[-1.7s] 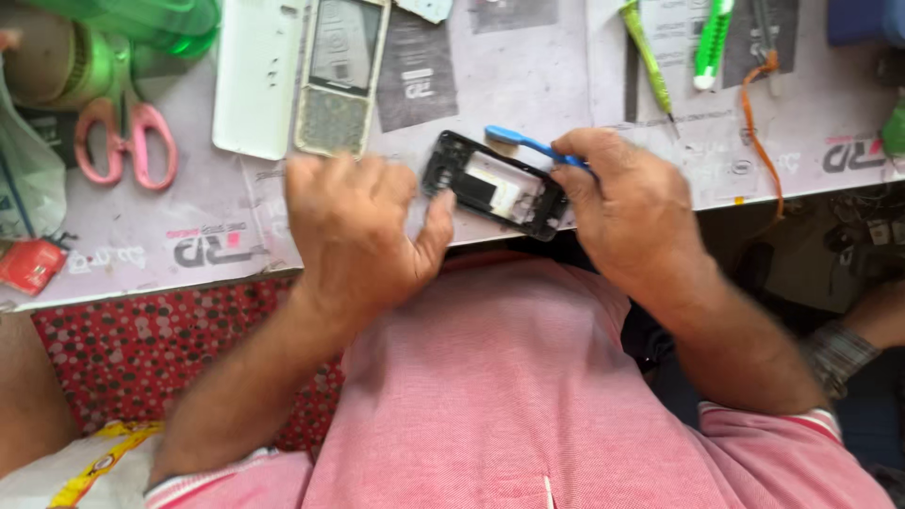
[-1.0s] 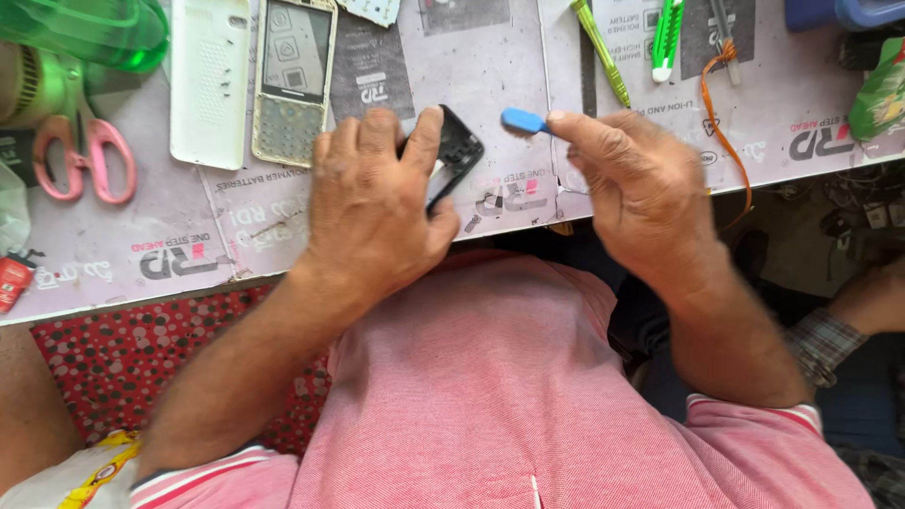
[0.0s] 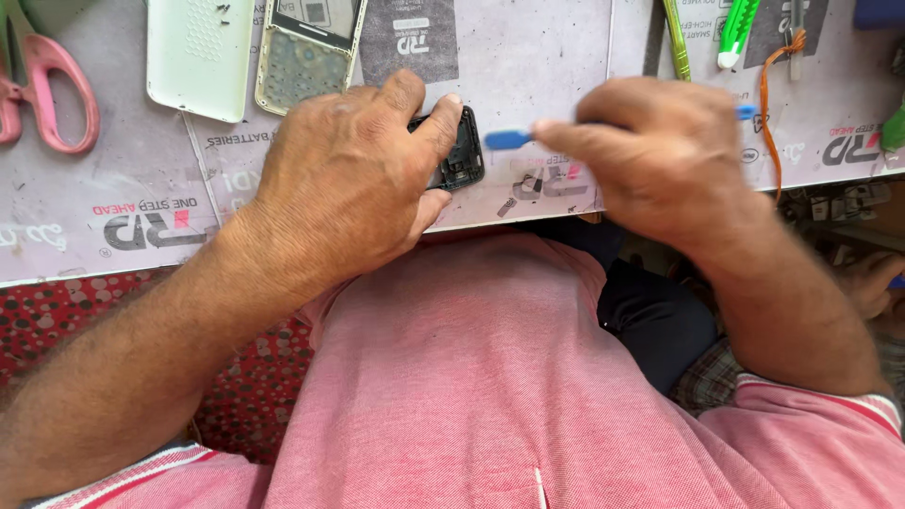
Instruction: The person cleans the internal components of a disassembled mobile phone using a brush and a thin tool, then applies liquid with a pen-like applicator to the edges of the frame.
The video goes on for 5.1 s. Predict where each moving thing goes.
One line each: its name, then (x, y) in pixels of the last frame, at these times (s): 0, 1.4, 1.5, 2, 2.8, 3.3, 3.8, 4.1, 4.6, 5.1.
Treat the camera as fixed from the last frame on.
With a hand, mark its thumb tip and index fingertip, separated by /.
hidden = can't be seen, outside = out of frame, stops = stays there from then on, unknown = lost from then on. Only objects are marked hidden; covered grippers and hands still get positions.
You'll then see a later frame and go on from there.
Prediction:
black phone frame: (428, 153) (433, 151) (435, 150) (431, 152) (432, 154) (437, 146) (445, 151) (423, 140) (255, 183) (247, 146)
blue toothbrush: (617, 127) (630, 93) (595, 128) (592, 135) (596, 125) (599, 140) (616, 148) (651, 80) (662, 17) (654, 28)
left hand: (445, 207)/(446, 105) (445, 201)/(450, 102) (445, 200)/(454, 99) (444, 204)/(452, 101) (444, 206)/(455, 106) (448, 195)/(467, 93) (457, 206)/(463, 102) (460, 151)/(436, 88) (287, 168)/(259, 117) (217, 123)/(235, 85)
right hand: (564, 127)/(533, 124) (558, 110)/(533, 109) (551, 134)/(509, 130) (555, 140)/(511, 139) (551, 146)/(507, 136) (555, 158)/(513, 143) (558, 147)/(539, 128) (636, 54)/(628, 43) (653, 87)/(674, 87) (667, 73)/(696, 69)

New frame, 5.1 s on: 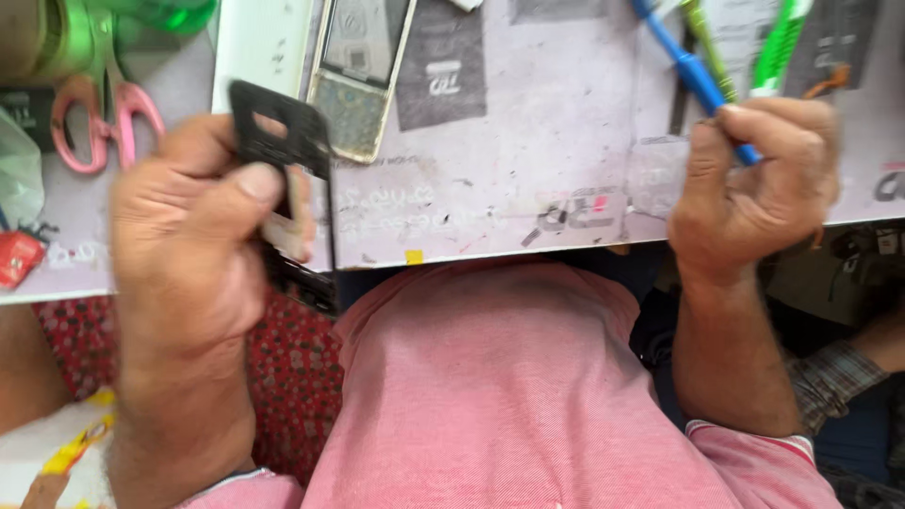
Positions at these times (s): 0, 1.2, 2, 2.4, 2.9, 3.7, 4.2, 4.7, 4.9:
black phone frame: (287, 198) (510, 151) (506, 138) (508, 128) (517, 135) (511, 127) (508, 135) (508, 144) (503, 147)
blue toothbrush: (693, 73) (680, 115) stops
green utility knife: (782, 40) (782, 40) (782, 40) (782, 40) (782, 40) (767, 157) (711, 237) (651, 233) (628, 240)
left hand: (262, 179)/(279, 144) (482, 122)/(500, 105) (477, 114)/(486, 95) (485, 105)/(487, 83) (523, 117)/(501, 98) (523, 94)/(540, 58) (530, 78)/(550, 71) (541, 78)/(553, 82) (546, 84)/(549, 88)
right hand: (705, 119)/(737, 116) (592, 177)/(594, 152) (579, 187)/(580, 164) (607, 179)/(613, 169) (819, 100)/(847, 76) (736, 163)/(764, 130) (678, 246)/(672, 207) (606, 269)/(584, 232) (570, 270)/(565, 238)

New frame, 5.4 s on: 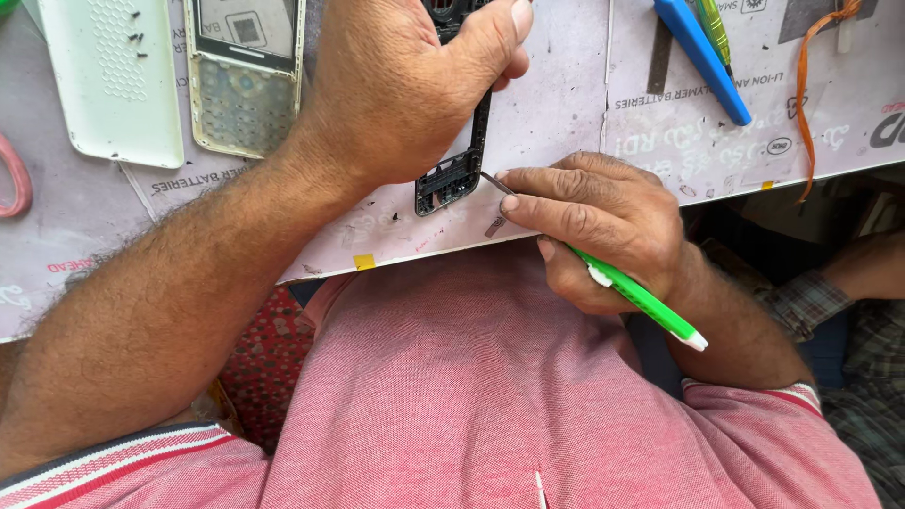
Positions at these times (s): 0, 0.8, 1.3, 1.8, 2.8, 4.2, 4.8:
black phone frame: (461, 113) (465, 124) (465, 125) (471, 117) (474, 109) (483, 101) (481, 103)
green utility knife: (605, 270) (609, 261) (608, 264) (620, 256) (637, 241) (646, 235) (646, 230)
left hand: (512, 7)/(516, 33) (494, 8)/(501, 60) (497, 5)/(500, 57) outside/(503, 57) outside/(510, 39) outside/(529, 14) outside/(524, 18)
right hand: (552, 234)/(525, 204) (523, 203)/(532, 196) (521, 206)/(533, 198) (524, 193)/(539, 192) (531, 191)/(542, 187) (534, 190)/(551, 184) (533, 188)/(549, 181)

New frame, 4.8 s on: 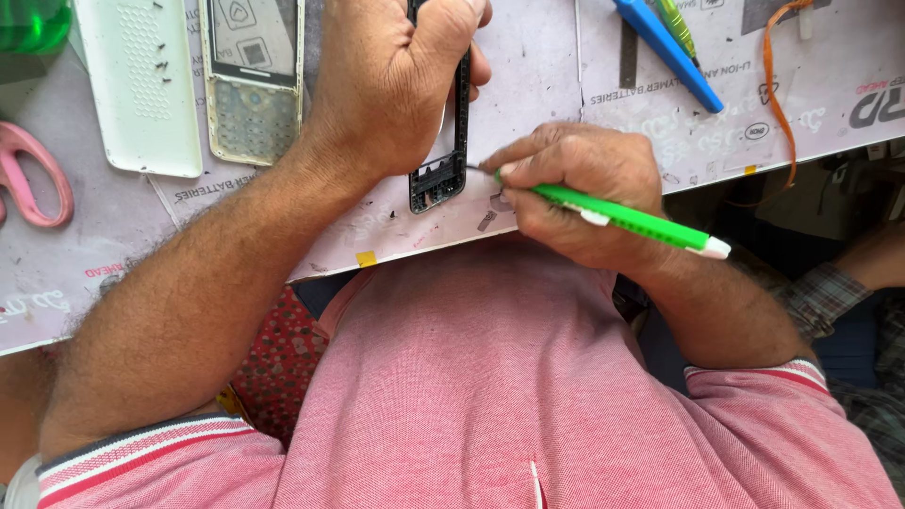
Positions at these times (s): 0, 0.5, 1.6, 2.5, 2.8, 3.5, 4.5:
green utility knife: (609, 212) (602, 225) (599, 224) (604, 222) (606, 225) (596, 237) (604, 230)

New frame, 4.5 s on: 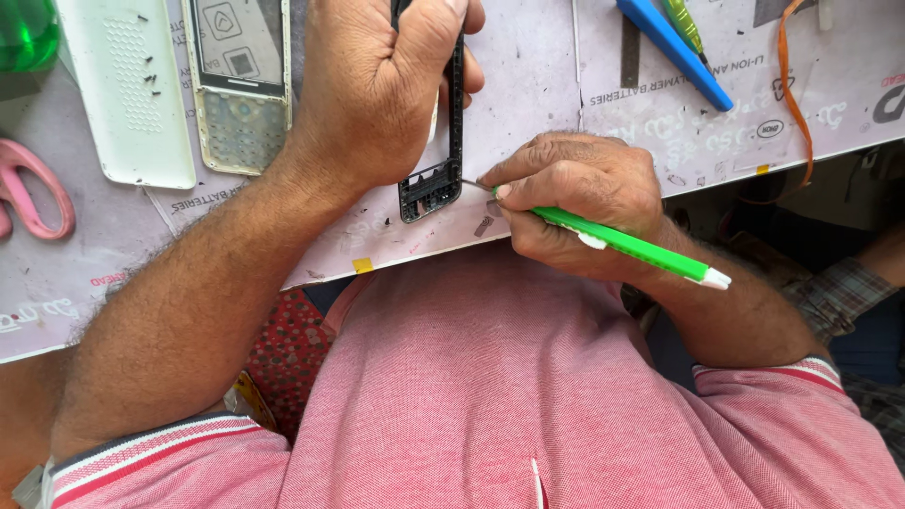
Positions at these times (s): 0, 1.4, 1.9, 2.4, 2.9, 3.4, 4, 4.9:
black phone frame: (443, 110) (442, 107) (444, 111) (488, 203) (425, 133) (442, 119) (454, 114) (457, 107)
green utility knife: (605, 236) (599, 245) (607, 248) (687, 145) (636, 232) (600, 241) (606, 241) (617, 235)
left hand: outside/(474, 24) outside/(471, 25) outside/(472, 28) (381, 119)/(432, 128) (449, 15)/(472, 39) outside/(489, 46) outside/(505, 40) outside/(502, 25)
right hand: (496, 193)/(515, 193) (496, 191)/(515, 195) (504, 192)/(521, 194) (583, 132)/(596, 124) (512, 207)/(528, 194) (492, 210)/(503, 202) (499, 202)/(514, 201) (515, 191)/(528, 191)

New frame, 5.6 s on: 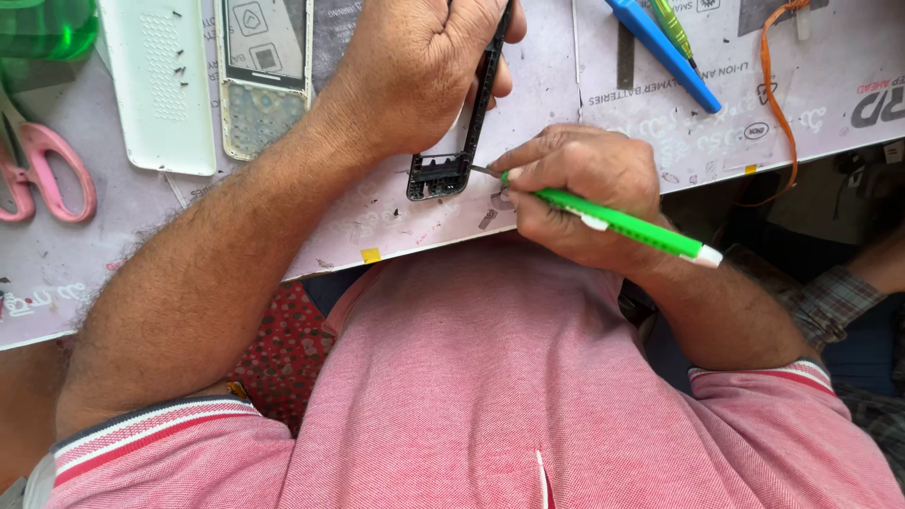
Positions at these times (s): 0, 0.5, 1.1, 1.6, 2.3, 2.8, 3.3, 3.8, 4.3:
black phone frame: (467, 99) (463, 101) (462, 104) (448, 110) (438, 110) (440, 82) (435, 84) (435, 77) (437, 72)
green utility knife: (607, 218) (613, 208) (609, 211) (572, 254) (586, 231) (597, 229) (603, 230) (593, 232) (590, 224)
left hand: outside/(507, 27) outside/(506, 27) outside/(496, 22) (479, 15)/(467, 48) (459, 16)/(445, 39) (478, 49)/(461, 35) (471, 40)/(449, 32) (462, 46)/(455, 10) (488, 85)/outside
right hand: (511, 176)/(525, 175) (514, 170)/(530, 166) (518, 172)/(526, 170) (507, 184)/(514, 182) (511, 170)/(521, 171) (516, 168)/(527, 171) (516, 168)/(532, 172) (517, 169)/(527, 170) (511, 157)/(532, 151)

